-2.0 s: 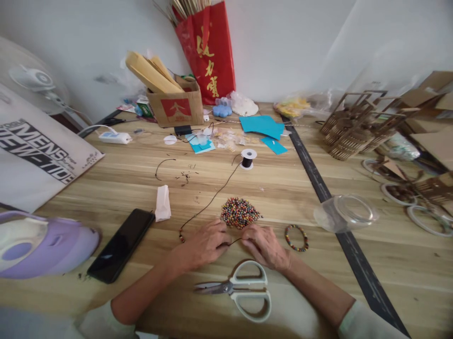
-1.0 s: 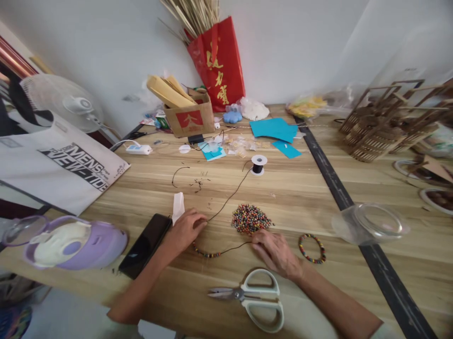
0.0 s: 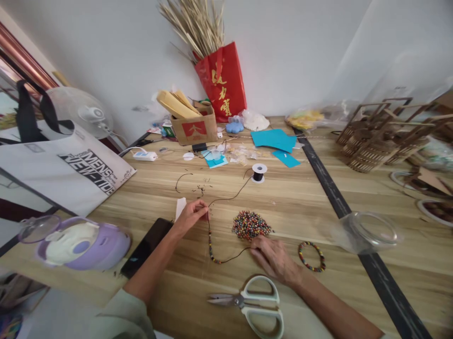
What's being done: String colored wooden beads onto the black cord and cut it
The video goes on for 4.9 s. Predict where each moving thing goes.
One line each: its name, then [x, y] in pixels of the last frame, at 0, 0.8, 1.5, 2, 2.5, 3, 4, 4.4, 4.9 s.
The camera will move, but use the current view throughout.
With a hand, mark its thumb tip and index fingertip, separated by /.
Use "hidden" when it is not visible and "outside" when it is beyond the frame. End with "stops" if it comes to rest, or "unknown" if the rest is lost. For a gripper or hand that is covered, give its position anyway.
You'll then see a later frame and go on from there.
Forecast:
black cord with strung beads: [210, 245] [210, 245] [211, 242] [211, 243] [210, 241] [210, 242] [209, 236] [209, 235] [203, 245]
left hand: [211, 208]/[208, 210] [209, 225]/[211, 231] [203, 227]/[204, 230] [204, 225]/[205, 227] [202, 229]/[204, 231] [204, 230]/[202, 236] [200, 230]/[201, 236] [198, 224]/[202, 228] [194, 226]/[200, 230]
right hand: [254, 251]/[252, 254] [253, 251]/[251, 254] [252, 252]/[250, 254] [249, 253]/[249, 255] [248, 253]/[248, 255] [248, 253]/[248, 255] [248, 253]/[246, 256] [243, 265]/[247, 271] [235, 292]/[235, 294]

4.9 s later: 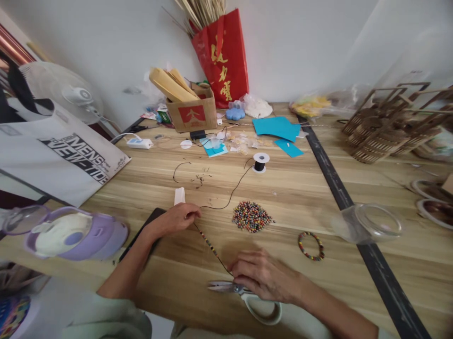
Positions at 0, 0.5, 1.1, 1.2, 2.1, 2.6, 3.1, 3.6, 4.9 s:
left hand: [193, 216]/[199, 220] [209, 211]/[207, 217] [241, 241]/[247, 239] [241, 245]/[247, 240] [241, 244]/[241, 244] [245, 246]/[241, 244] [246, 244]/[241, 243] [246, 241]/[242, 243] [245, 240]/[245, 243]
right hand: [235, 281]/[235, 283] [239, 261]/[242, 264] [246, 246]/[244, 249] [245, 246]/[244, 249] [250, 238]/[249, 242] [246, 244]/[246, 248] [247, 243]/[247, 248] [263, 223]/[260, 223] [262, 222]/[259, 222]

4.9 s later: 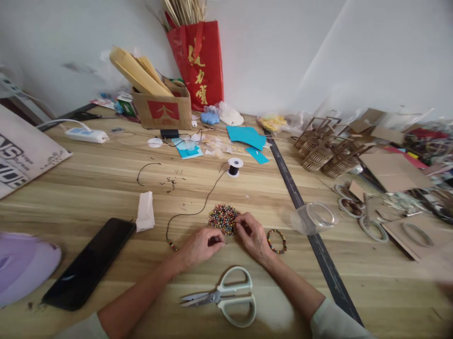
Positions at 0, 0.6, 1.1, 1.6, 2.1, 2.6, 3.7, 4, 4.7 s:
small wooden bead: hidden hidden [231, 221] [230, 228] [223, 239] stops
right hand: [238, 225]/[235, 225] [234, 226]/[231, 224] [232, 224]/[230, 223] [233, 231]/[230, 231] [225, 242]/[223, 243] stops

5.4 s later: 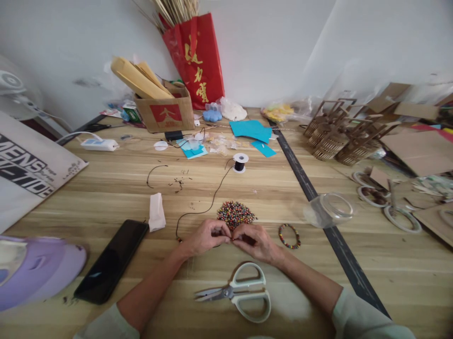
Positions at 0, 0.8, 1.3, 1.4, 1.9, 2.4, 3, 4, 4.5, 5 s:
small wooden bead: hidden hidden hidden hidden hidden hidden hidden [245, 224] [233, 240] [233, 240]
right hand: [233, 243]/[234, 242] [235, 242]/[234, 243] [234, 244]/[235, 245] [234, 244]/[235, 246] [234, 245]/[235, 246] [235, 244]/[235, 247] [250, 216]/[245, 216] [248, 229]/[245, 232] [236, 242]/[234, 243] [235, 242]/[234, 244]

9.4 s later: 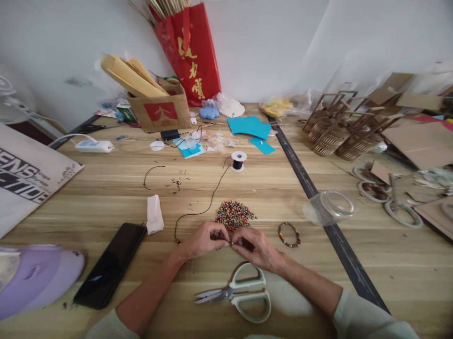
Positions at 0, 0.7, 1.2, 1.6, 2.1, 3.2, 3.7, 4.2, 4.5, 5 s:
small wooden bead: hidden hidden hidden hidden hidden [254, 215] [236, 243] stops
right hand: [233, 247]/[234, 247] [232, 249]/[233, 249] [235, 248]/[232, 249] [234, 247]/[233, 249] [234, 248]/[232, 251] [259, 217]/[257, 221] [237, 246]/[238, 249] [234, 245]/[235, 245] stops

